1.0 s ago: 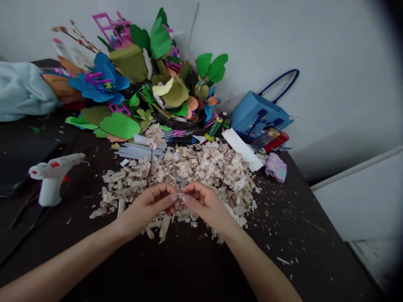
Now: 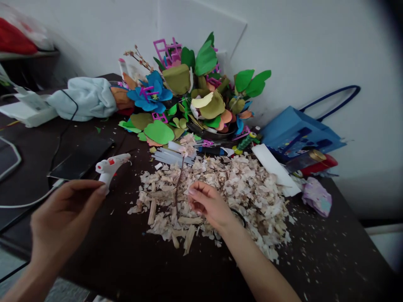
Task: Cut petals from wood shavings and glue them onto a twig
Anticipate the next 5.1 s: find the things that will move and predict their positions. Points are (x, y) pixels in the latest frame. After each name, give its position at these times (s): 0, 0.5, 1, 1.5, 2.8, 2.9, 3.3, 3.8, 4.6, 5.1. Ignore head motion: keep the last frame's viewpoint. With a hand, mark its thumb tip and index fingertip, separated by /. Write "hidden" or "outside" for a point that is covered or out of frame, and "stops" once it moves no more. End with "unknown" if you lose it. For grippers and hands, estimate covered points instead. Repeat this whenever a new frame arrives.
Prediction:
black-handled scissors: (232, 214) (232, 214) (232, 214) (232, 214) (228, 230) (227, 232) (222, 234) stops
small pale wood-shaving petal: (189, 191) (186, 201) (191, 208) (194, 207) stops
left hand: (117, 191)/(111, 185) (188, 201)/(186, 200) (195, 206)/(191, 208) (195, 205)/(192, 206) (201, 207)/(196, 209) (201, 208)/(196, 210) (200, 211)/(197, 211) (200, 212)/(195, 213) stops
right hand: (189, 189)/(191, 196) (189, 200)/(190, 201) (194, 210)/(194, 207) (195, 207)/(196, 208) (229, 263)/(233, 240) (225, 272)/(235, 247) (222, 268)/(238, 255) (225, 258)/(238, 250) (223, 263)/(241, 256) (224, 257)/(239, 251)

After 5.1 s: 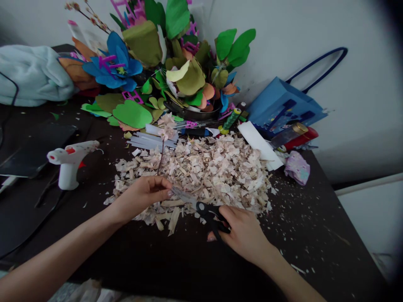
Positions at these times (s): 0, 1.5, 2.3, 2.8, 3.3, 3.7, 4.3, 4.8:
black-handled scissors: (206, 211) (210, 192) stops
white hot glue gun: (71, 157) (71, 157) (71, 157) (69, 158) (62, 163) (76, 173) (81, 177) (81, 178)
small pale wood-shaving petal: (173, 192) (158, 180) (153, 183) (148, 178) (149, 174) (145, 164) stops
left hand: (176, 194)/(172, 194) (157, 183)/(157, 181) (150, 183)/(150, 186) (69, 172)/(60, 166) (73, 177)/(64, 170) (78, 192)/(77, 178) (77, 200)/(78, 184) (76, 205)/(76, 188)
right hand: (206, 233)/(221, 225) (160, 187)/(160, 187) (152, 185)/(156, 187) (150, 179)/(154, 183) (150, 175)/(156, 179) (144, 165)/(150, 167) (142, 165)/(147, 167) (144, 166)/(146, 168)

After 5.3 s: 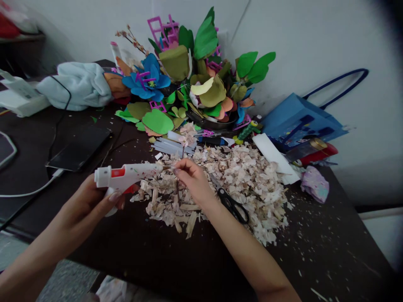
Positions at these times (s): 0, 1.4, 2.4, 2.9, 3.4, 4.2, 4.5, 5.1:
white hot glue gun: (125, 178) (111, 158) (116, 158) stops
twig with wood-shaving flower: (183, 155) (183, 155) (183, 155) (181, 164) (181, 163) (183, 183) (182, 185) (181, 186)
small pale wood-shaving petal: (173, 169) (183, 171) (235, 152) (309, 137) (247, 151) (215, 163) (209, 164) (206, 165)
left hand: (118, 195)/(124, 183) (114, 171)/(104, 167) (178, 152)/(175, 147) (187, 151)/(181, 149) (194, 150)/(187, 148) (198, 173)/(195, 171) stops
right hand: (174, 171)/(176, 173) (185, 172)/(186, 176) (236, 156)/(238, 157) (306, 143)/(314, 145) (249, 153)/(251, 155) (226, 171)/(219, 175) (219, 171)/(213, 175) (215, 171)/(210, 175)

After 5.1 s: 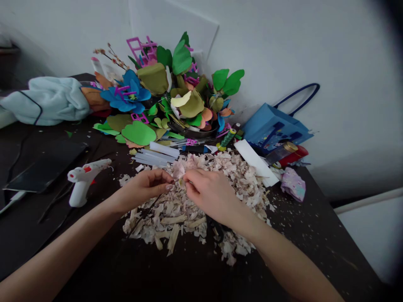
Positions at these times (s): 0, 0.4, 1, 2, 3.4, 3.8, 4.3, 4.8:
twig with wood-shaving flower: (156, 200) (155, 201) (154, 202) (154, 203) (154, 201) (153, 200) (148, 184) (154, 189)
left hand: (174, 187)/(173, 185) (172, 187)/(173, 185) (172, 187)/(173, 186) (173, 188)/(172, 187) (172, 185)/(170, 184) (171, 184)/(169, 185) (165, 170)/(162, 169) (174, 172)/(170, 171)
right hand: (190, 182)/(186, 186) (190, 182)/(187, 186) (188, 183)/(184, 186) (188, 184)/(183, 187) (182, 190)/(172, 177) (185, 188)/(178, 173) (201, 203)/(195, 193) (193, 170)/(187, 167)

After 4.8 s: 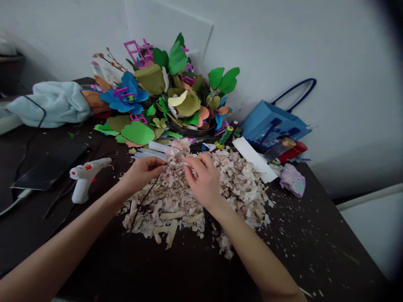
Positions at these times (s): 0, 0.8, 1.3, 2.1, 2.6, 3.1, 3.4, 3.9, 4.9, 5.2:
twig with wood-shaving flower: (152, 185) (152, 186) (146, 178) (140, 174) (140, 172) (140, 173) (139, 173) (139, 172) (133, 180) (133, 180)
left hand: (171, 169)/(167, 168) (170, 170)/(167, 170) (162, 161)/(159, 160) (161, 150)/(160, 151) (160, 148)/(159, 147) (159, 148)/(158, 147) (158, 148)/(157, 148) (158, 151)/(158, 152) (150, 160)/(149, 161) (147, 160)/(147, 161)
right hand: (189, 166)/(182, 163) (187, 163)/(183, 163) (183, 212)/(183, 213) (176, 239)/(176, 236) stops

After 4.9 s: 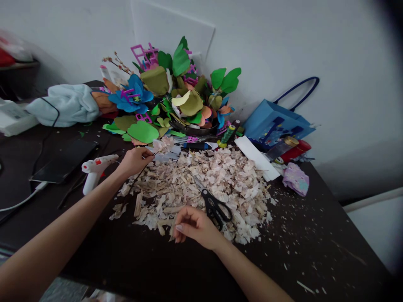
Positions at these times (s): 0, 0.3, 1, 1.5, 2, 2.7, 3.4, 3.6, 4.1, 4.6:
black-handled scissors: (210, 200) (210, 200) (210, 200) (210, 200) (210, 202) (215, 202) (231, 195) (228, 197) (202, 191) (204, 201)
thin pinkish wood shaving: hidden hidden hidden hidden hidden hidden (185, 178) (179, 185) (180, 198) (187, 212)
right hand: (177, 226)/(178, 225) (178, 225)/(179, 224) (199, 203)/(199, 210) (219, 206)/(218, 206) (220, 212)/(223, 208) (220, 210)/(223, 210) (229, 207)/(223, 203) (222, 212)/(219, 207) (192, 203)/(197, 202) (194, 214)/(195, 212)

